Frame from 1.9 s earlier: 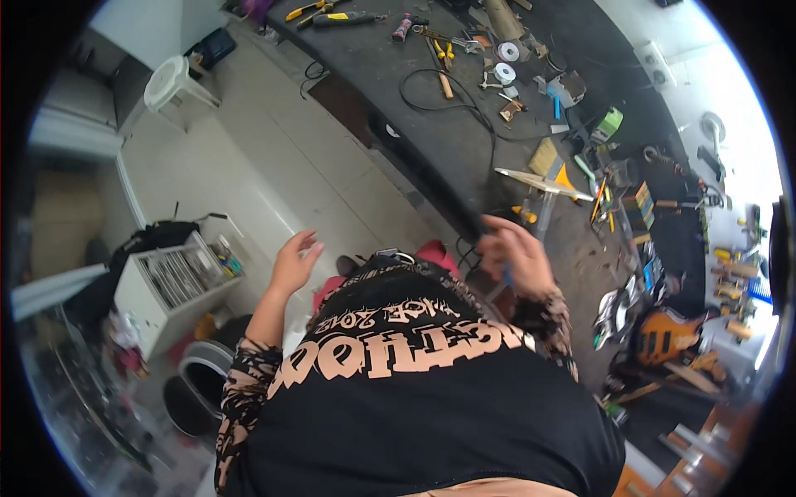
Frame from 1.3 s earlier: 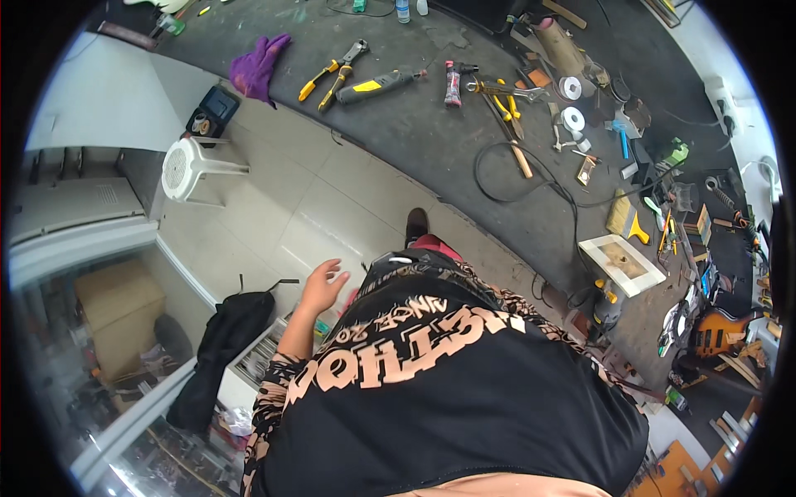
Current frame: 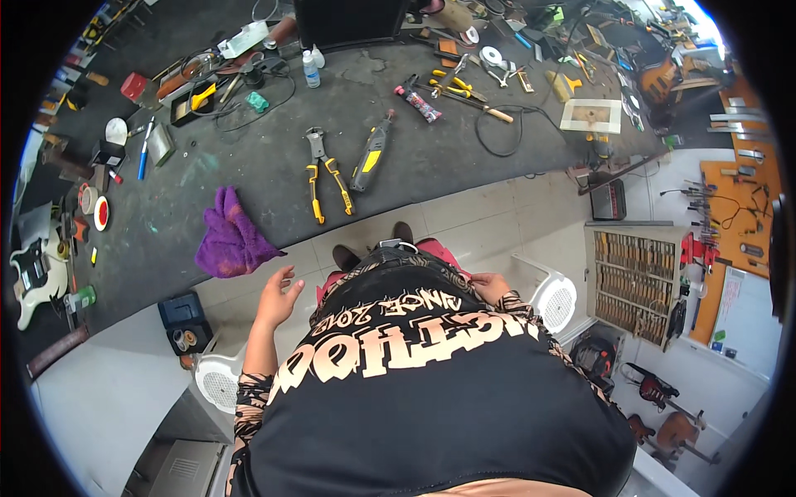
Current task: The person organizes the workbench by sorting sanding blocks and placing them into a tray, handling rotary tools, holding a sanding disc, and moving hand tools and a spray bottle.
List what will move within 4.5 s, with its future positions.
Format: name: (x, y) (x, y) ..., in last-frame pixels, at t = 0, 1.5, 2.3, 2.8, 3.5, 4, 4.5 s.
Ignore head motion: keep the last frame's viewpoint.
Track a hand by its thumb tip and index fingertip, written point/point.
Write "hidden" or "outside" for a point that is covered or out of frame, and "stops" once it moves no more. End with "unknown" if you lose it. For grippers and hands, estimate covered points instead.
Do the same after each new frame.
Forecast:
wooden-handled metal file: (485, 107) (698, 161) (662, 35) (657, 26) (654, 23) hidden hidden
left hand: (301, 284)/(290, 267) (440, 222)/(424, 207) (540, 180)/(522, 167) (567, 187)/(551, 179) (642, 84)/(639, 68) (627, 128)/(620, 116) (554, 229)/(536, 212)
right hand: (470, 285)/(470, 278) (699, 169)/(690, 161) (647, 34)/(649, 36) (647, 26)/(651, 29) (644, 24)/(646, 27) (628, 105)/(625, 108) (568, 158)/(559, 140)

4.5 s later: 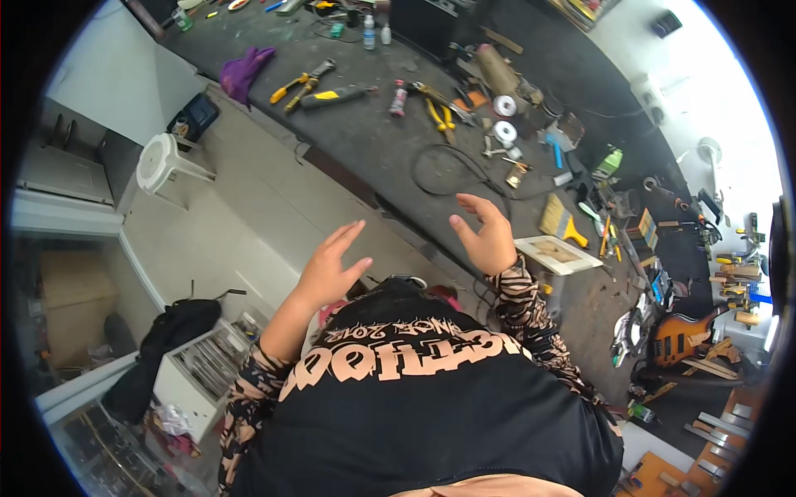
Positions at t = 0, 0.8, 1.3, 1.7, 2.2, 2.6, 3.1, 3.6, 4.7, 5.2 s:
yellow-handled side-cutting pliers: (443, 121) (438, 124) (342, 186) (438, 385) (507, 459) (565, 460) (591, 425) (657, 454) hidden hidden
left hand: (369, 263)/(364, 220) (297, 155)/(299, 132) (338, 220)/(361, 214) (426, 381)/(440, 383) (497, 453)/(501, 451) (555, 457)/(549, 458) (583, 429)/(583, 419) (636, 441)/(648, 430) (692, 454)/(703, 451) (685, 455)/(696, 448)
right hand: (455, 221)/(462, 197) (438, 141)/(457, 139) (343, 210)/(352, 190) (399, 380)/(425, 383) (482, 457)/(486, 454) (548, 452)/(549, 451) (574, 419)/(584, 415) (649, 452)/(651, 444) unknown

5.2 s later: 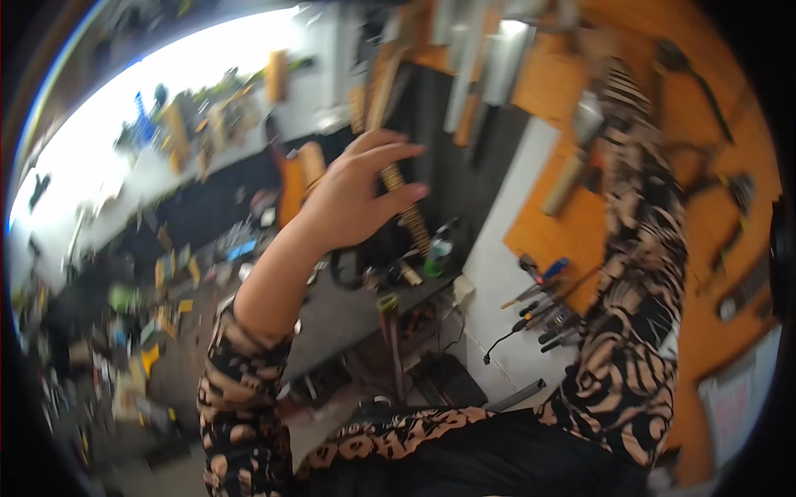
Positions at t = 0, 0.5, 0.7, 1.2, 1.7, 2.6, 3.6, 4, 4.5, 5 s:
adjustable wrench: (98, 399) (98, 399) (98, 399) (98, 399) (98, 399) (78, 341) (87, 312) (73, 325) stops
gray and yellow rotary tool: (89, 441) (89, 441) (89, 441) (89, 441) (89, 441) (89, 441) (89, 441) (89, 441) (97, 436) (81, 422)
left hand: (422, 189)/(419, 148) (267, 330)/(249, 297) (209, 439)/(189, 421) outside outside unknown
right hand: (564, 25)/(568, 31) (405, 144)/(405, 118) (210, 429)/(197, 420) outside (110, 432)/(111, 428) (89, 343)/(89, 339) (100, 324)/(98, 321) (88, 335)/(85, 330) (85, 404)/(82, 395) (95, 356)/(86, 337)

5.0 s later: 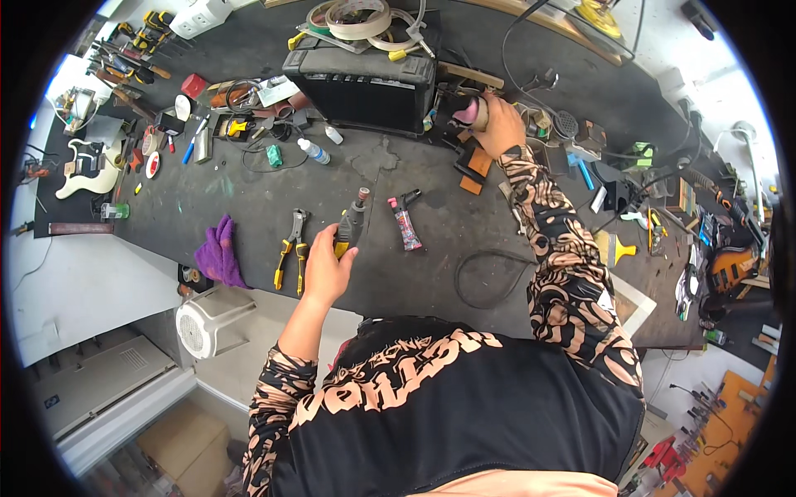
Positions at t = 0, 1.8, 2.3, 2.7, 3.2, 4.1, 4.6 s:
gray and yellow rotary tool: (350, 226) (457, 65) (457, 74) (466, 82) (470, 76) hidden hidden
brown cardboard tube with pink insert: (476, 113) (533, 100) (532, 102) (522, 106) (500, 117) stops
pink patterned torch lighter: (405, 222) (405, 222) (405, 222) (405, 222) (403, 223) (470, 143) (446, 151)
left hand: (352, 250)/(336, 225) (470, 81)/(443, 48) (481, 86)/(445, 73) (472, 97)/(445, 88) (308, 271)/(284, 257) (311, 268)/(294, 241) (301, 270)/(282, 243)
right hand: (476, 126)/(484, 91) (518, 107)/(546, 98) (516, 109)/(544, 98) (507, 118)/(542, 96) (412, 224)/(429, 210) (457, 140)/(478, 144) (328, 163)/(347, 139)

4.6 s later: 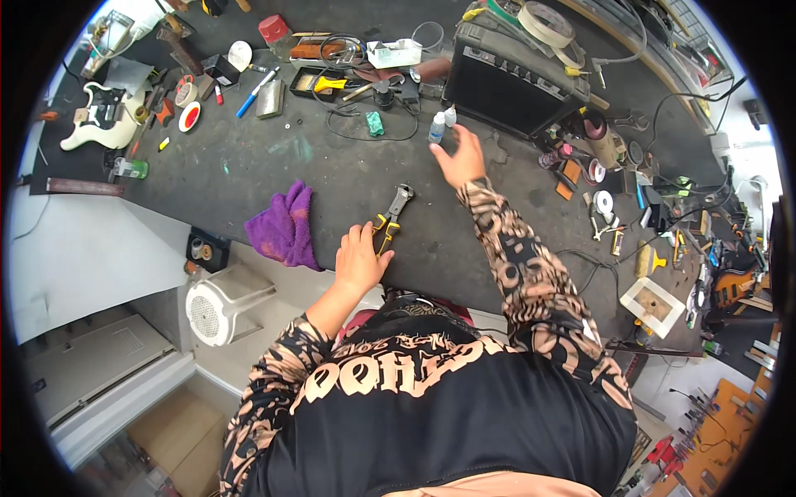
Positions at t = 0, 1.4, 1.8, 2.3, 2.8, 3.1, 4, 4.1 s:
yellow and black end-cutting nippers: (392, 217) (388, 227) (431, 209) (470, 213) stops
small clear bottle with blue label: (438, 128) (499, 121) stops
small yellow-handled brush: (327, 84) (327, 84) (327, 84) (327, 84) (341, 80) (322, 49) (236, 140) (239, 131)
left hand: (388, 255)/(368, 223) (300, 262)/(280, 239) (257, 248)/(244, 227) unknown
right hand: (433, 146)/(454, 126) (372, 222)/(412, 195) (433, 235)/(450, 198) (395, 153)/(393, 136) (373, 79)/(379, 80) (366, 56)/(376, 50) (244, 101)/(258, 93) (269, 105)/(284, 86)

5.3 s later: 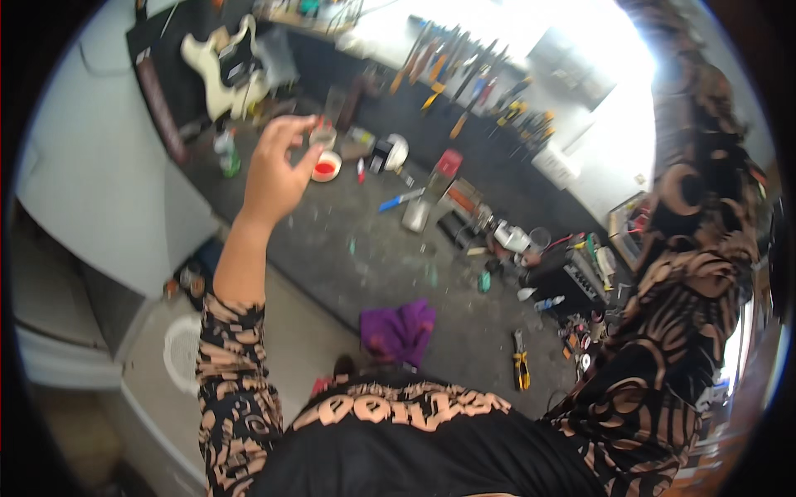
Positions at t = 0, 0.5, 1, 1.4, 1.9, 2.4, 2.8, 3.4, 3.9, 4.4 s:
rectangular metal tin: (415, 215) (415, 215) (415, 215) (415, 209) (458, 206) (462, 187) stops
small green block: (484, 282) (484, 282) (484, 282) (484, 282) (484, 282) (484, 282) (484, 281) (493, 220) (486, 204) (478, 189)
left hand: (319, 148)/(315, 120) (290, 196)/(284, 174) (354, 258)/(346, 236) (421, 224)/(400, 198) (445, 210)/(460, 193) (449, 189)/(461, 179) (388, 311)/(391, 302) (350, 354)/(349, 341) (342, 387)/(337, 375) (359, 363)/(356, 349)

